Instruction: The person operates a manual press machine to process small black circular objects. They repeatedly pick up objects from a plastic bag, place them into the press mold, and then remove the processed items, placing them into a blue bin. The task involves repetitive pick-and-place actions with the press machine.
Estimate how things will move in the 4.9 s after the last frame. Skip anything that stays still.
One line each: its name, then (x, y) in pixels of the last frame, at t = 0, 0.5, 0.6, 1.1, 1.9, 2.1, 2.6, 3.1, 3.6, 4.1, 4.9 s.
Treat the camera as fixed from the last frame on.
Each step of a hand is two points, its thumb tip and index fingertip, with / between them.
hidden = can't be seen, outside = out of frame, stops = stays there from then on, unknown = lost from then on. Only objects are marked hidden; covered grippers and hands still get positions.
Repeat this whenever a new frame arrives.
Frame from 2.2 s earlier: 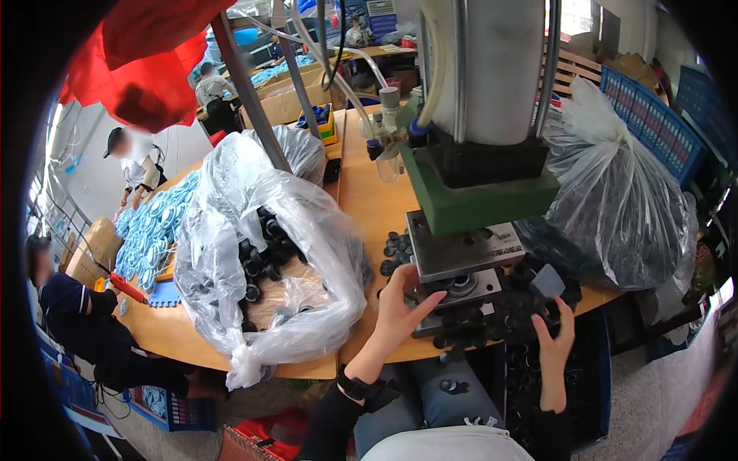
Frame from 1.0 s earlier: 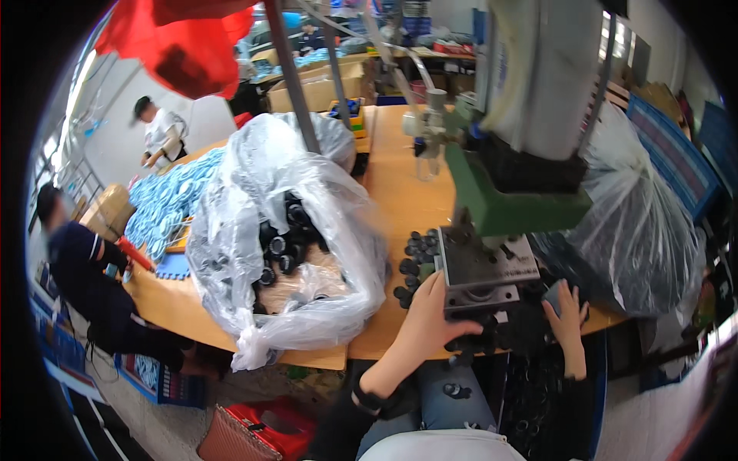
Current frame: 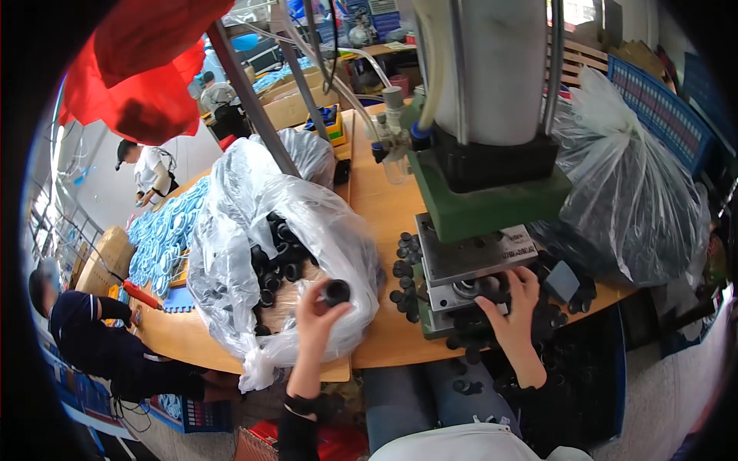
black round plastic cap: (494, 288) (583, 346) hidden hidden hidden hidden hidden hidden hidden hidden hidden
black round plastic cap: (336, 293) (467, 288) (470, 286) (486, 282) (485, 291) (515, 293) hidden hidden hidden hidden hidden
black round plastic cap: hidden hidden hidden hidden (324, 286) (426, 298) (465, 289) (479, 286) (502, 277) (487, 289) (580, 352)
black round plastic cap: hidden hidden hidden hidden hidden hidden hidden hidden hidden (367, 291) (462, 288)
left hand: (350, 304)/(330, 278) (485, 292)/(464, 274) (486, 295)/(464, 272) (313, 324)/(306, 319) (335, 299)/(317, 286) (434, 310)/(419, 287) (478, 296)/(463, 275) (352, 329)/(341, 319) (278, 290)/(272, 283) (376, 306)/(360, 275) (472, 291)/(455, 277)
right hand: (482, 301)/(507, 273) (572, 349)/(596, 333) (569, 333)/(597, 310) (549, 293)/(558, 276) (467, 287)/(484, 267) (502, 301)/(525, 276) (568, 325)/(591, 304) (547, 289)/(559, 270) (478, 285)/(490, 259) (476, 298)/(502, 268) (573, 354)/(590, 342)

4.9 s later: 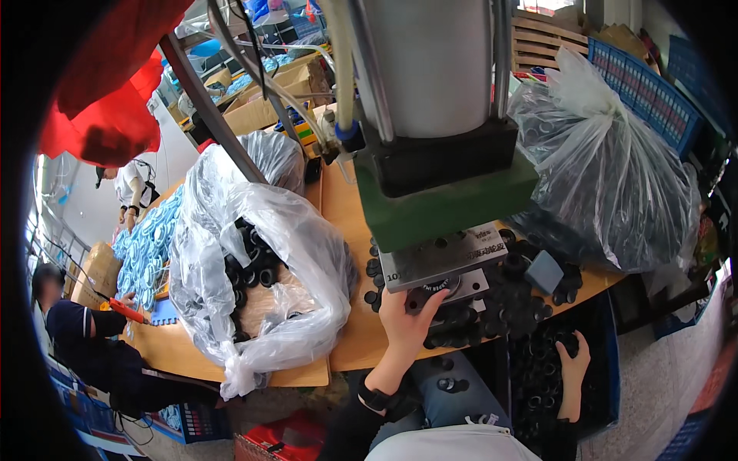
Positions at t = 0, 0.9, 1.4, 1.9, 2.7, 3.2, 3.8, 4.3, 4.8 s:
black round plastic cap: (435, 287) (443, 288) (443, 288) (443, 288) (450, 280) (489, 308) hidden hidden hidden
black round plastic cap: hidden hidden hidden hidden hidden hidden hidden (272, 270) (434, 292)
left hand: (444, 290)/(425, 277) (450, 305)/(420, 274) (330, 350)/(311, 338) (288, 367)/(280, 363) (285, 374)/(281, 372) (288, 373)/(286, 372) (266, 319)/(259, 315) (290, 277)/(270, 263) (453, 287)/(427, 268)
right hand: (560, 345)/(577, 332) (561, 343)/(582, 327) (534, 286)/(537, 271) (536, 286)/(542, 271) (428, 281)/(449, 258) (469, 324)/(497, 288) (565, 342)/(594, 330) (551, 301)/(567, 278) (537, 286)/(542, 263)

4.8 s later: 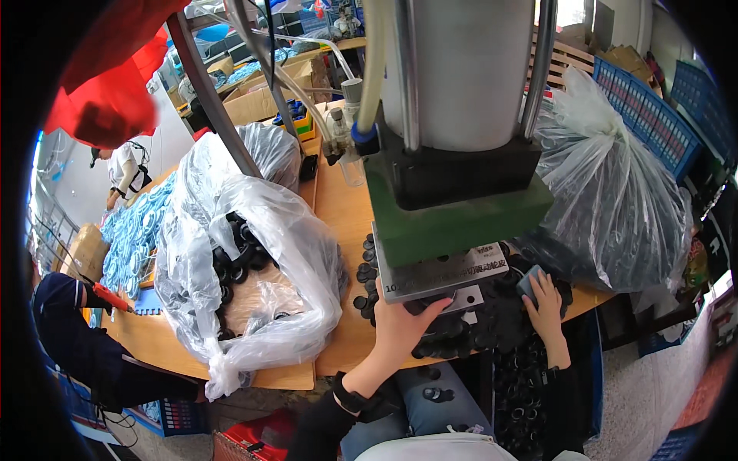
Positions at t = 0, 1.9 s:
black round plastic cap: (427, 302) (481, 300)
left hand: (446, 299)/(420, 278) (287, 309)/(283, 287)
right hand: (526, 299)/(532, 277) (465, 310)/(488, 286)

